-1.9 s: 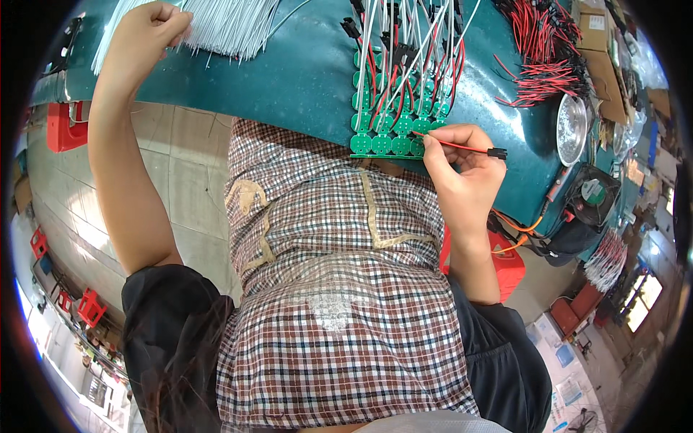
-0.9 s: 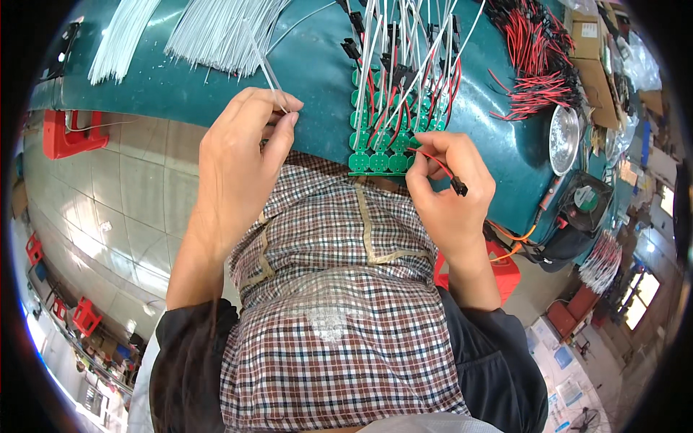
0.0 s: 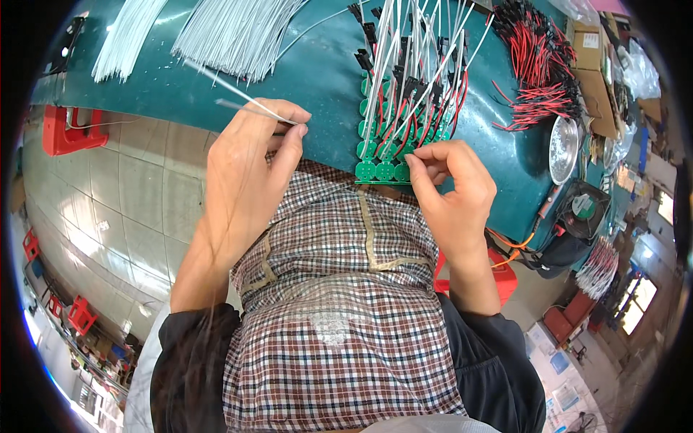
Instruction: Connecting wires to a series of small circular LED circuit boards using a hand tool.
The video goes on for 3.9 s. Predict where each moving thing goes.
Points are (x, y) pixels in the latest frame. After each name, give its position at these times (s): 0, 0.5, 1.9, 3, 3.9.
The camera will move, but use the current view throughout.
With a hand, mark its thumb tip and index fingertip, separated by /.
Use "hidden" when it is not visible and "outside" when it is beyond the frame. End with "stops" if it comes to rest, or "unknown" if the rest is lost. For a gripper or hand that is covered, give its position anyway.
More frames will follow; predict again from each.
pair of white wires: (240, 94) (246, 101) (348, 176) (356, 134) (399, 109)
left hand: (297, 129)/(299, 117) (297, 133)/(303, 122) (377, 168)/(384, 160) (383, 155)/(384, 141) (389, 150)/(379, 145)
right hand: (414, 158)/(423, 155) (400, 143)/(409, 145) (507, 115)/(512, 112) (512, 132)/(524, 120) (442, 138)/(441, 130)

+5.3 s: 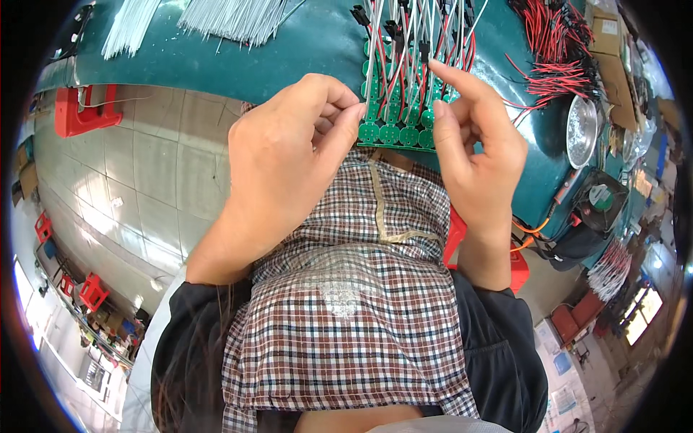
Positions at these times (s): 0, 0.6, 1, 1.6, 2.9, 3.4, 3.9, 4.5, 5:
red-black connector wire: hidden hidden (539, 113) (556, 127) (487, 149) (487, 145) (488, 137) (465, 150) (456, 89)
pair of white wires: hidden hidden hidden hidden hidden (217, 18) (283, 64) (327, 161) (369, 163)
left hand: (357, 108)/(345, 106) (219, 39)/(213, 39) (133, 20)/(125, 25) (127, 25)/(118, 28) (198, 1)/(188, 13) (215, 10)/(221, 2) (310, 92)/(311, 84) (375, 129)/(386, 122) (404, 134)/(410, 125)
right hand: (438, 109)/(436, 73) (538, 95)/(544, 106) (528, 119)/(534, 130) (540, 128)/(536, 125) (450, 130)/(457, 127) (450, 129)/(458, 127) (451, 128)/(458, 124) (443, 131)/(451, 125) (436, 122)/(445, 116)

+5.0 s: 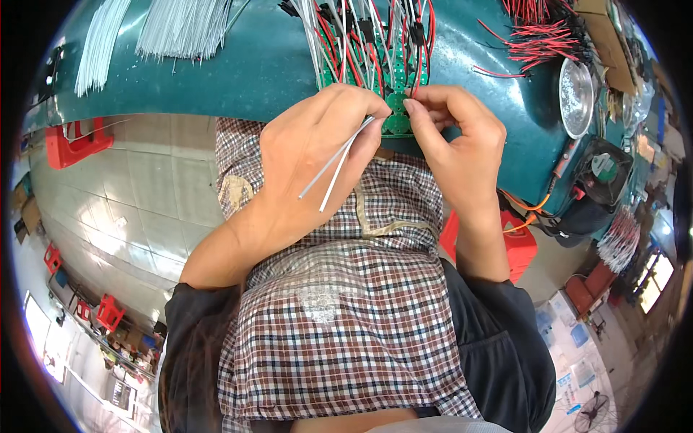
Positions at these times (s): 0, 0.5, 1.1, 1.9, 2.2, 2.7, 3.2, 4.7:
red-black connector wire: (418, 65) (403, 62) stops
red-black connector wire: (500, 75) (500, 75) (492, 71) (496, 86) (507, 84) (505, 103) (472, 108) (433, 67)
pair of white wires: (338, 158) (334, 156) (337, 159) (380, 61) (358, 41) hidden hidden hidden
left hand: (372, 122)/(376, 111) (370, 123)/(374, 112) (369, 121)/(377, 114) (389, 112)/(373, 111) (384, 103)/(371, 102) (354, 93)/(342, 81) (95, 59)/(88, 64) (168, 19)/(159, 30)
right hand: (408, 104)/(417, 95) (410, 101)/(419, 101) (494, 71)/(506, 66) (500, 105)/(504, 109) (499, 106)/(497, 106) (478, 105)/(480, 102) (439, 110)/(444, 109) (426, 108)/(443, 100)

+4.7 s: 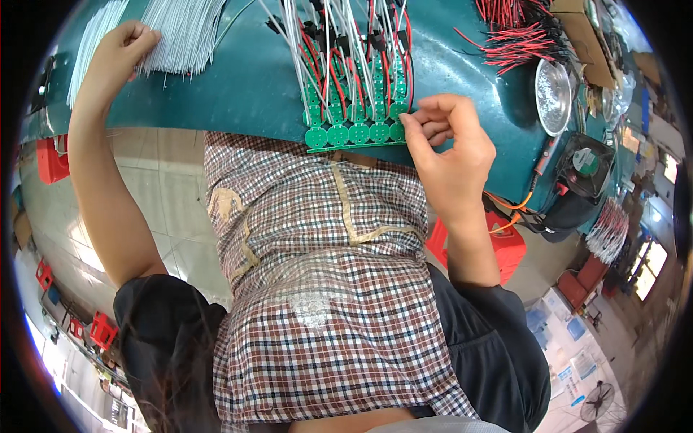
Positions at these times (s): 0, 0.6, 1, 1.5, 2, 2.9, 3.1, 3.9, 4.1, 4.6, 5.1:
red-black connector wire: hidden hidden hidden hidden hidden (534, 91) (510, 107) (459, 158) (386, 183) (373, 175) (372, 172)
pair of white wires: hidden (193, 83) (190, 141) (331, 157) (347, 121) (375, 64) (374, 54) hidden hidden hidden hidden
bunch of red-black connector wires: (520, 48) (514, 51) (524, 47) (518, 66) (507, 68) stops
left hand: (158, 33)/(150, 44) (226, 88)/(226, 84) (259, 109)/(259, 97) (369, 129)/(376, 121) unknown
right hand: (407, 117)/(423, 108) (518, 57)/(512, 35) (512, 74)/(507, 59) (505, 85)/(518, 81) (503, 101)/(514, 104) (515, 100)/(519, 97) (475, 108)/(483, 105) (419, 138)/(428, 129) (362, 160)/(364, 151) (353, 156)/(355, 150) (351, 153)/(354, 149)

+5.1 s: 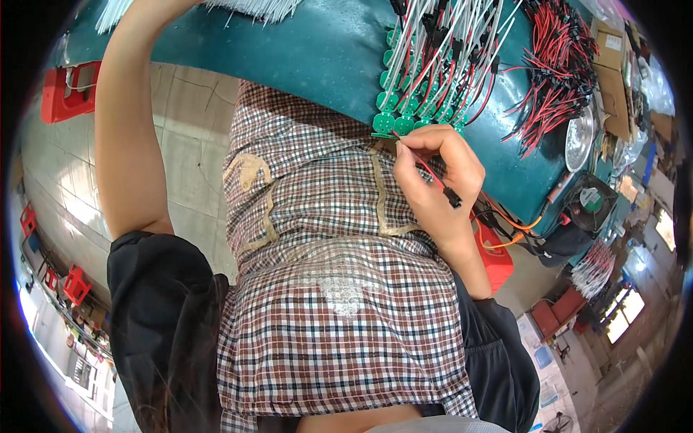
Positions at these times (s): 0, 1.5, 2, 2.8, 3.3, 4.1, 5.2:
red-black connector wire: (429, 170) (394, 98) stops
red-black connector wire: hidden hidden (540, 126) (526, 154) (521, 155) (521, 153) (529, 153)
pair of white wires: hidden hidden hidden hidden (302, 44) (319, 132) (384, 78)
left hand: outside outside outside outside (326, 74)/(326, 64) (361, 128)/(362, 118) (371, 128)/(367, 119)
right hand: (404, 147)/(410, 144) (524, 70)/(531, 82) (535, 119)/(531, 114) (504, 133)/(510, 128) (504, 139)/(507, 131) (504, 137)/(506, 126) (507, 136)/(517, 131)

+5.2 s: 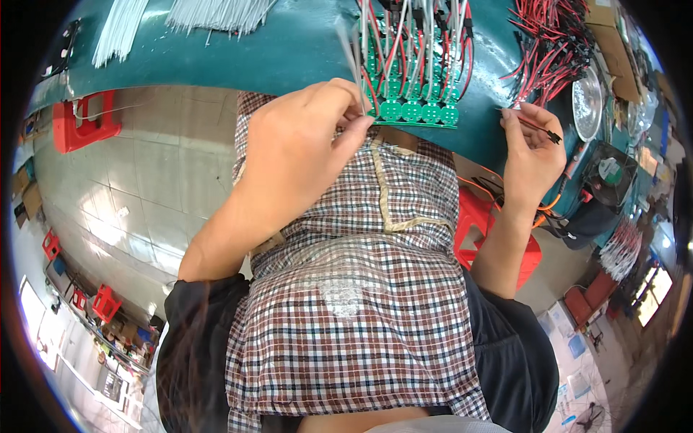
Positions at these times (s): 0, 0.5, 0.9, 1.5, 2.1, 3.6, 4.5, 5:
red-black connector wire: (535, 126) (477, 145) (444, 133) (442, 133) (419, 117) (417, 80) stops
red-black connector wire: hidden hidden hidden hidden hidden (522, 58) (559, 71) (560, 77)
pair of white wires: (353, 65) (380, 60) stops
pair of white wires: hidden hidden hidden hidden hidden (287, 124) (332, 149) (340, 150)
left hand: (360, 119)/(353, 110) (351, 118)/(340, 104) (163, 20)/(158, 19) (131, 22)/(131, 27) outside/(195, 4) (347, 113)/(347, 102) (370, 127)/(375, 119) (374, 127)/(377, 122)
right hand: (510, 111)/(519, 104) (443, 127)/(449, 120) (422, 126)/(429, 120) (420, 127)/(428, 112) (412, 122)/(420, 107) (525, 66)/(530, 75) (558, 77)/(558, 78) (561, 83)/(560, 84)

